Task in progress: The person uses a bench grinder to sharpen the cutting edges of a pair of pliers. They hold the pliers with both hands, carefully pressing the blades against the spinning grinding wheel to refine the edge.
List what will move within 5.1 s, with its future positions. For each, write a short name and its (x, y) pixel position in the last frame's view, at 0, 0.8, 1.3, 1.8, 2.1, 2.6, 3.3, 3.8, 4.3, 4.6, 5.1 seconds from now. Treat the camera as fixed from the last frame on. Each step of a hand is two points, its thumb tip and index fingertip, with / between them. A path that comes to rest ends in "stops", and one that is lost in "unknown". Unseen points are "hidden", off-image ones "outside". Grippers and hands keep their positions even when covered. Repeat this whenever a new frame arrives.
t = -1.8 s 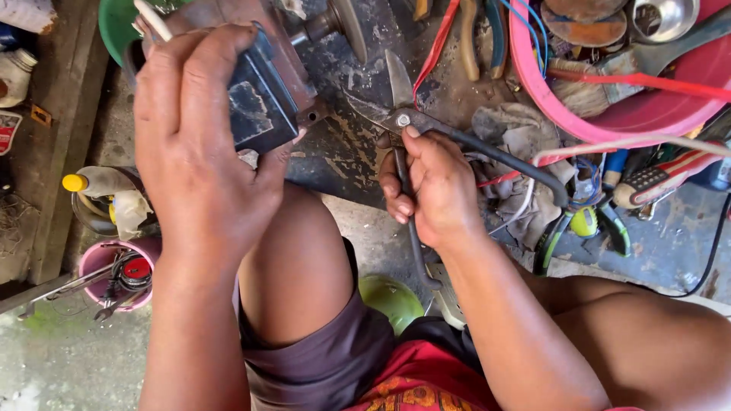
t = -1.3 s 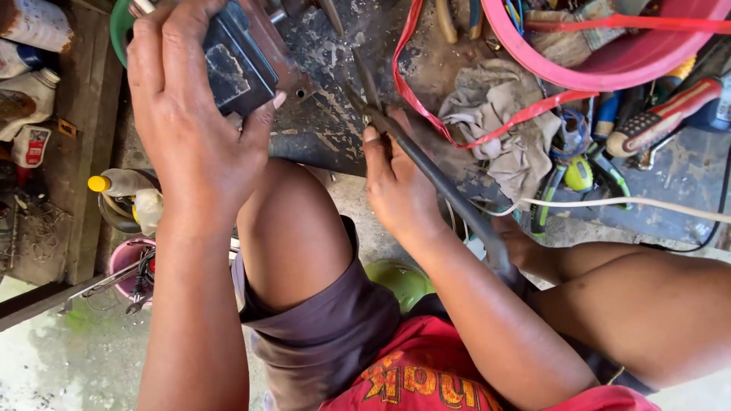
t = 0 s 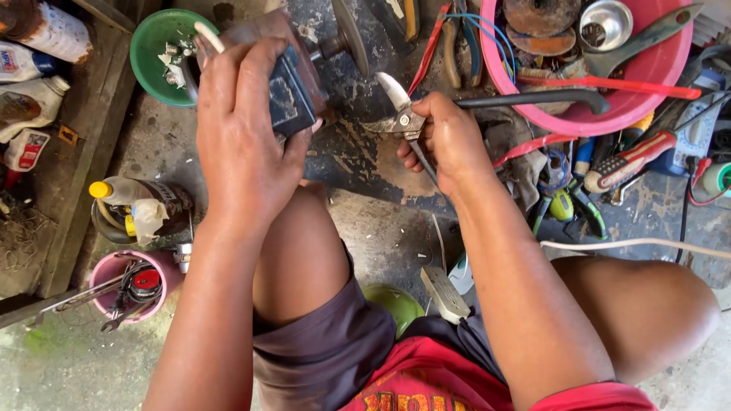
pruning shears with dark handles: (416, 122) (406, 120) (392, 110) (386, 110) (387, 107) (385, 105) (379, 107) (382, 109) (375, 110) stops
left hand: (302, 126)/(279, 45) (293, 115)/(248, 24) (290, 117)/(239, 33) (283, 125)/(238, 36) (288, 123)/(238, 34) (288, 124)/(239, 36) (272, 132)/(223, 42) (270, 130)/(214, 39) (269, 125)/(206, 33) (267, 121)/(201, 33) (264, 122)/(196, 33)
right hand: (425, 104)/(404, 125) (419, 105)/(401, 114) (410, 94)/(387, 105) (404, 93)/(380, 105) (404, 89)/(376, 104) (403, 88)/(377, 98) (397, 89)/(372, 99) (401, 92)/(374, 100) (394, 94)/(367, 101) (394, 94)/(370, 100) (393, 101)/(371, 105)

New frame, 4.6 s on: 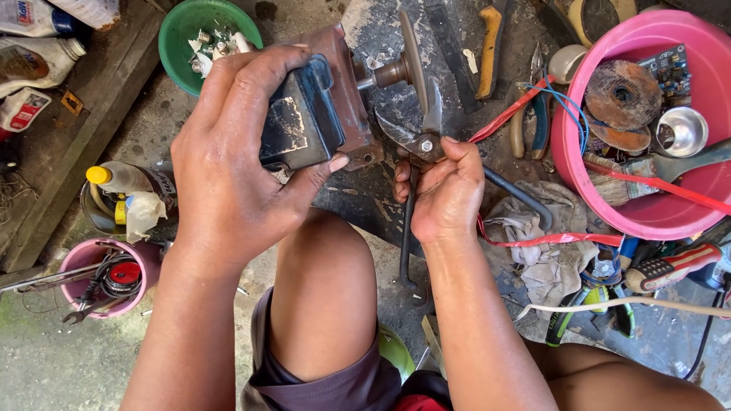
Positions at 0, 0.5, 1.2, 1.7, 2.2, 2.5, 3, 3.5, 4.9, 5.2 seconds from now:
pruning shears with dark handles: (428, 152) (427, 157) (427, 168) (434, 153) (431, 138) (431, 136) (431, 140) (430, 151) (472, 194) (466, 194)
left hand: (336, 160)/(299, 57) (332, 160)/(294, 56) (331, 159)/(293, 57) (335, 160)/(298, 59) (332, 160)/(295, 56) (333, 164)/(296, 57) (330, 162)/(296, 58) (335, 159)/(299, 56) (363, 166)/(379, 85) (364, 166)/(379, 86)
right hand: (454, 142)/(426, 141) (451, 149)/(425, 147) (450, 158)/(423, 158) (460, 142)/(435, 144) (458, 128)/(432, 127) (457, 126)/(431, 126) (456, 129)/(428, 130) (455, 140)/(422, 138) (451, 182)/(439, 178) (450, 181)/(441, 181)

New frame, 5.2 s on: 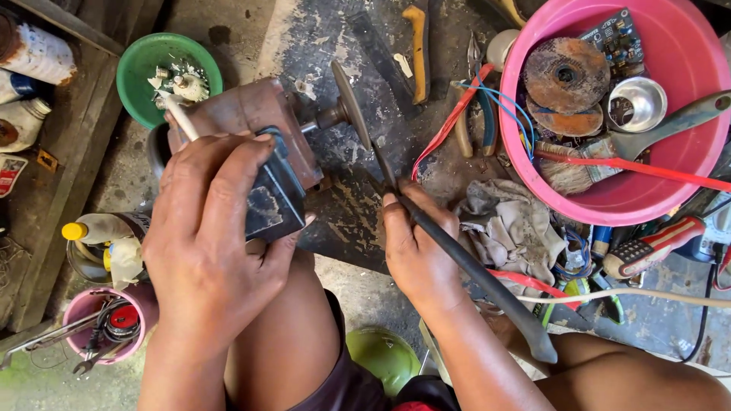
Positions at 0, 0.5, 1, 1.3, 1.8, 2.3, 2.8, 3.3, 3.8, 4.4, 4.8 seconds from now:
pruning shears with dark handles: (413, 212) (414, 214) (408, 211) (408, 210) (408, 210) (407, 207) (402, 202) (398, 192) (394, 185) stops
left hand: (283, 217)/(264, 144) (284, 208)/(265, 137) (289, 207)/(268, 139) (291, 202)/(267, 139) (290, 207)/(270, 139) (292, 206)/(272, 138) (291, 207)/(272, 145) stops
right hand: (394, 203)/(386, 202) (393, 205)/(386, 200) (391, 206)/(384, 196) (391, 205)/(386, 191) (390, 205)/(383, 191) (391, 203)/(382, 183) (387, 196)/(379, 179) (383, 185)/(375, 174) (379, 178)/(374, 161) (377, 172)/(370, 159) (377, 175)/(370, 156)

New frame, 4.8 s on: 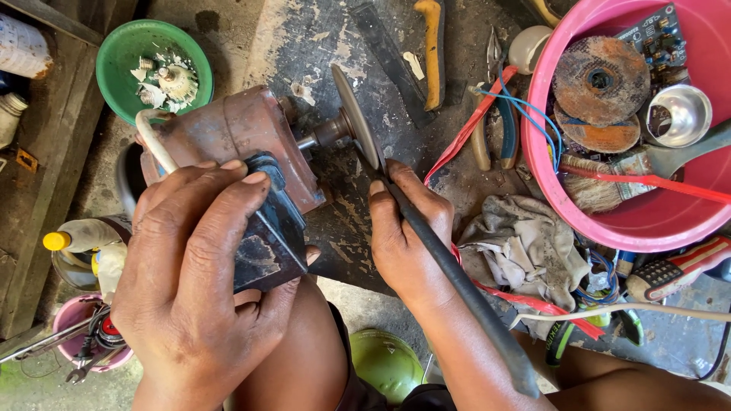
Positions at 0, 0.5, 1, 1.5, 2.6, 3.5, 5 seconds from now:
pruning shears with dark handles: (402, 201) (404, 209) (406, 224) (454, 354) outside outside (489, 338)
left hand: (284, 243)/(260, 182) (280, 241)/(259, 179) (286, 235)/(262, 175) (304, 281)/(255, 200) outside/(439, 407) outside/(425, 376) (482, 348)/(482, 309)
right hand: (384, 192)/(375, 170) (386, 202)/(380, 178) (388, 215)/(377, 196) (468, 351)/(444, 351) outside outside (466, 383)/(465, 333)

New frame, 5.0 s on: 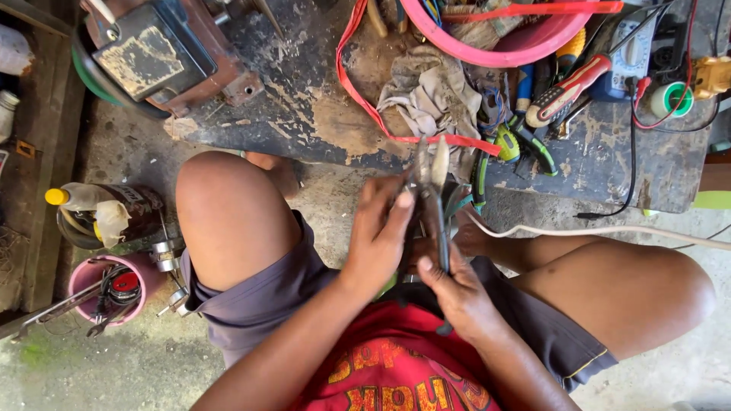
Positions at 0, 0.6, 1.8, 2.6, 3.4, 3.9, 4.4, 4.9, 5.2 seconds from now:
pruning shears with dark handles: (431, 211) (449, 204) (442, 194) stops
left hand: (409, 200)/(413, 179) (429, 146)/(424, 141) (417, 141)/(425, 143) (414, 146)/(422, 146) (413, 145)/(417, 143) (409, 143)/(412, 139) (414, 148)/(415, 140) stops
right hand: (423, 265)/(421, 227) (439, 251)/(433, 248) (435, 237)/(433, 230) (439, 243)/(443, 221) (438, 240)/(442, 213) (436, 239)/(443, 210) (431, 240)/(433, 221) (437, 243)/(440, 214) (436, 240)/(439, 211)

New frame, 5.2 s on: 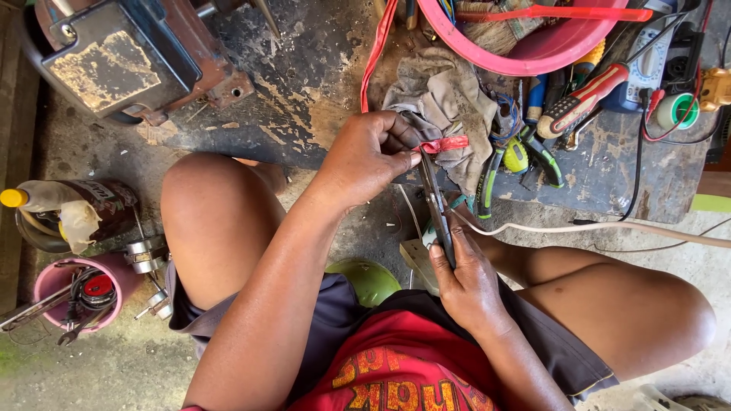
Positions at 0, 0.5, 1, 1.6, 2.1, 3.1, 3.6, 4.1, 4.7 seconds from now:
red plastic strip: (364, 107) (370, 105) (377, 99) (377, 96) (377, 122) (381, 124) (386, 127) (385, 131) (382, 119)
left hand: (417, 159)/(416, 144) (417, 162)/(418, 146) (419, 163)/(419, 136) (420, 162)/(417, 132) (419, 172)/(416, 166) (422, 178)/(421, 171) (415, 182)/(414, 173) (413, 186)/(416, 177) (421, 189)/(425, 179)
right hand: (433, 250)/(436, 218) (433, 247)/(435, 212) (432, 247)/(436, 211) (432, 250)/(439, 212) (429, 243)/(427, 236) (420, 291)/(440, 208) (425, 262)/(433, 195) (425, 239)/(422, 223) (445, 219)/(447, 193)

